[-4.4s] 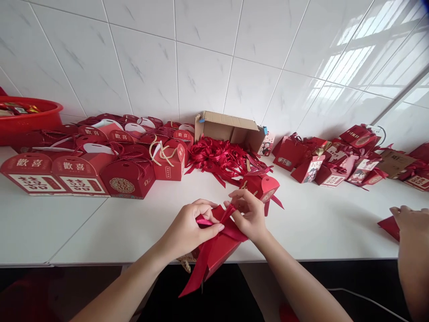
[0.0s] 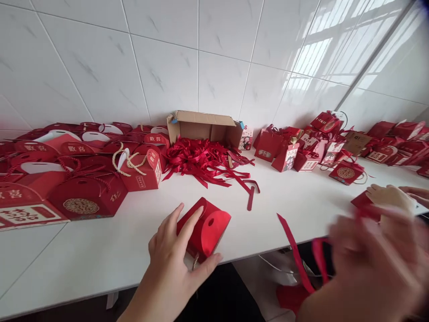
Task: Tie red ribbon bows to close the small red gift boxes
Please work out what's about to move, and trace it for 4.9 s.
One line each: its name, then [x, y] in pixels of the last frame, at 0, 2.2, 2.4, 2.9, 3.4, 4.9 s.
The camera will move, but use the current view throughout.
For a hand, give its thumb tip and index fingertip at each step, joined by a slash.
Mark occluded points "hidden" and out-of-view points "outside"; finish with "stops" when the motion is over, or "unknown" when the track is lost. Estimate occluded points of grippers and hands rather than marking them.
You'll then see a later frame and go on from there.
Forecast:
small red gift box with gold rope handles: [204, 229] [199, 236] [198, 238] [198, 239] [201, 241] [207, 235]
red satin ribbon: hidden [251, 230] [219, 243] [216, 244] [219, 247] [206, 218]
left hand: [205, 243]/[201, 210] [179, 218]/[179, 215] [174, 219]/[171, 215] [175, 222]/[171, 217] [178, 230]/[180, 214] [170, 231]/[169, 220]

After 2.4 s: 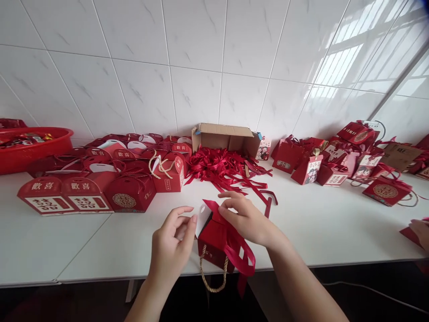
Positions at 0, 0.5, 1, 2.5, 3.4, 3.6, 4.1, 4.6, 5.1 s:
red satin ribbon: [236, 243] [232, 244] [236, 248] [223, 220] stops
left hand: [197, 217]/[194, 213] [197, 219]/[194, 214] [200, 227]/[201, 213] [192, 228]/[191, 218] [201, 214]/[192, 226] [200, 214]/[186, 218] [193, 219]/[185, 227] [189, 220]/[191, 207] [160, 196]/[157, 198]
right hand: [220, 204]/[224, 219] [217, 215]/[227, 231] [216, 214]/[225, 231] [259, 235]/[243, 233] [262, 220]/[272, 233] [282, 219]/[284, 238] [282, 223]/[278, 218] [277, 229]/[270, 227] [295, 218]/[290, 214]

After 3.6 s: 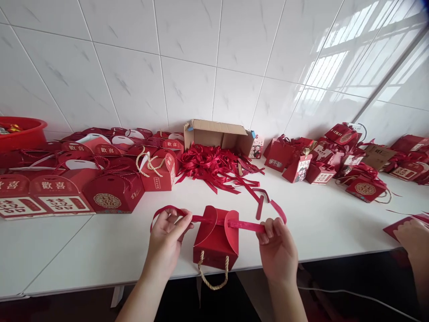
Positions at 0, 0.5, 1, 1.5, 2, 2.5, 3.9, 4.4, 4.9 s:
red satin ribbon: [220, 222] [221, 222] [219, 223] [219, 220] [220, 221] [218, 224] [219, 220] [212, 209] [210, 211]
left hand: [192, 215]/[178, 219] [185, 220]/[176, 229] [181, 222]/[183, 207] [149, 197]/[146, 198] [156, 171]/[148, 164] [171, 168]/[161, 162] [210, 120]/[201, 124] [225, 158]/[210, 148] [213, 171]/[214, 159]
right hand: [276, 218]/[277, 237] [275, 222]/[272, 217] [270, 228]/[264, 226] [289, 217]/[283, 213] [298, 176]/[294, 179] [286, 163]/[283, 166] [257, 124]/[255, 143] [227, 147]/[226, 151] [225, 171]/[216, 179]

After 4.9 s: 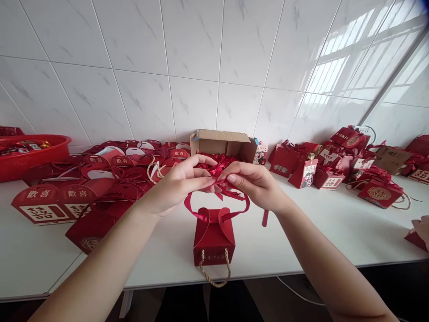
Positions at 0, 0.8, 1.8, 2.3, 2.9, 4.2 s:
red satin ribbon: [214, 215] [219, 194] [217, 223] [216, 223] [213, 223] [222, 220]
left hand: [217, 178]/[218, 167] [177, 186]/[177, 170] [208, 220]/[201, 227] [211, 225]/[211, 223] [211, 226]/[204, 225] [216, 208]/[204, 184]
right hand: [228, 177]/[220, 185] [272, 194]/[265, 198] [230, 217]/[240, 231] [227, 226]/[237, 238] [225, 226]/[237, 242] [225, 219]/[223, 205]

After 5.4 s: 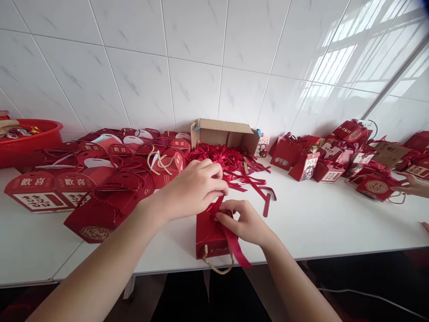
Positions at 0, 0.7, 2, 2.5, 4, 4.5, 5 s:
small red gift box with gold rope handles: [214, 233] [214, 233] [214, 233] [214, 236] [215, 245] stops
red satin ribbon: [221, 213] [217, 207] [215, 212] [221, 215] [211, 231] [213, 231] [216, 231]
left hand: [221, 188]/[226, 198] [211, 210]/[209, 209] [214, 211]/[210, 213] [216, 218]/[215, 219] [208, 217]/[211, 225] [214, 227]/[212, 230] [220, 227]/[208, 222]
right hand: [217, 215]/[216, 225] [219, 207]/[222, 220] [217, 215]/[217, 225] [223, 212]/[216, 227] [230, 226]/[208, 231] [229, 229]/[210, 239] [230, 232]/[214, 244]

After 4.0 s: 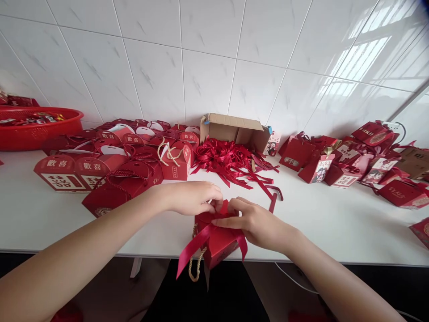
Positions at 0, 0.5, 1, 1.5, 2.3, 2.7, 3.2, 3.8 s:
red satin ribbon: [214, 224] [216, 223] [220, 223] [225, 221] [229, 218] [227, 219] stops
left hand: [213, 210]/[215, 218] [218, 220]/[216, 223] [223, 221]/[212, 215] [232, 218]/[218, 218] [227, 220]/[226, 219] [231, 228]/[224, 220] [230, 226]/[217, 225] [230, 229]/[213, 219]
right hand: [234, 221]/[211, 224] [233, 224]/[213, 231] [234, 227]/[216, 236] [237, 223]/[225, 235] [241, 216]/[236, 202] [236, 217]/[238, 220] [240, 213]/[245, 224] [246, 215]/[247, 221]

